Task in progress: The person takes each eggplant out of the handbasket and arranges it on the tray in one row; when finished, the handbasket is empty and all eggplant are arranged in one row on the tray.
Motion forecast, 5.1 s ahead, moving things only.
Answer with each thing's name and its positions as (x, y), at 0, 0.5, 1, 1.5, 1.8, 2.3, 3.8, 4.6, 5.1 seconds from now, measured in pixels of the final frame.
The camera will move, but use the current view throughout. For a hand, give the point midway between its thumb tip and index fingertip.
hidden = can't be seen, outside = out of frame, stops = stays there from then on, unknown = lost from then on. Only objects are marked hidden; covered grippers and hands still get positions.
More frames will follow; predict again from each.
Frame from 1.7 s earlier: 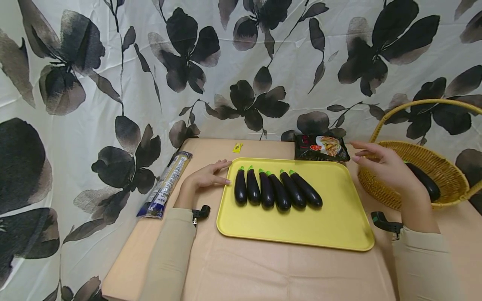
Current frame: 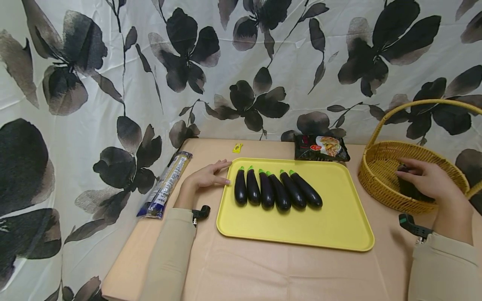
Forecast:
long dark eggplant with purple stem: (407, 185) (407, 185) (405, 183) (403, 181) (402, 180) (400, 181) (401, 158) (381, 159) (363, 160)
right hand: (401, 165) (404, 172) (403, 173) (401, 174) (399, 174) (399, 175) (404, 152) (385, 154) (364, 158)

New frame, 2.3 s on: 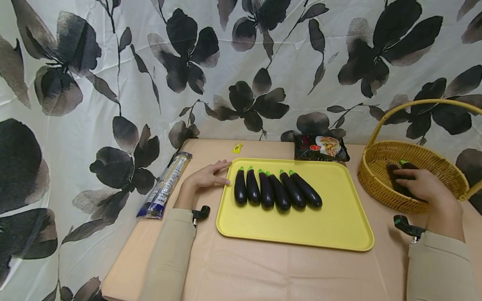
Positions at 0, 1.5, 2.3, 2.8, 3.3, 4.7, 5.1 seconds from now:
long dark eggplant with purple stem: (400, 181) (401, 158) (381, 159) (363, 160) (342, 174) (326, 187) (325, 186)
right hand: (399, 175) (404, 152) (385, 154) (364, 158) (339, 170) (319, 185) (317, 184)

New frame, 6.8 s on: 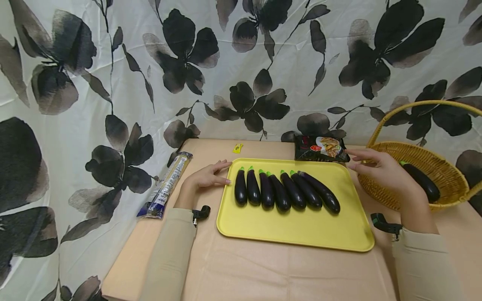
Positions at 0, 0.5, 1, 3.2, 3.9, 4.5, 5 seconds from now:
dark eggplant with green stem: (423, 181) (423, 181) (423, 181) hidden (400, 161) (397, 159) (387, 158)
right hand: (349, 158) (374, 155) (388, 157) unknown

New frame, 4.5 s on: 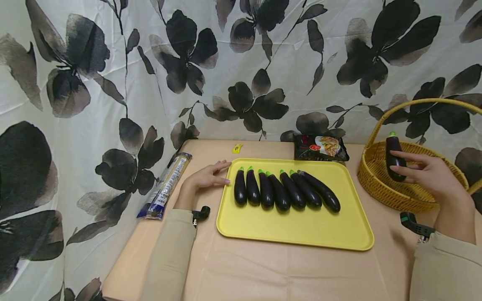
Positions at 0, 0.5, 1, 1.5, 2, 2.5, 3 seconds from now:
dark eggplant with green stem: (395, 158) (386, 158) (377, 159) (360, 162) (349, 170) (340, 178) (337, 183)
right hand: (392, 160) (385, 163) (381, 165) (364, 167) (350, 174) (340, 181) (336, 187)

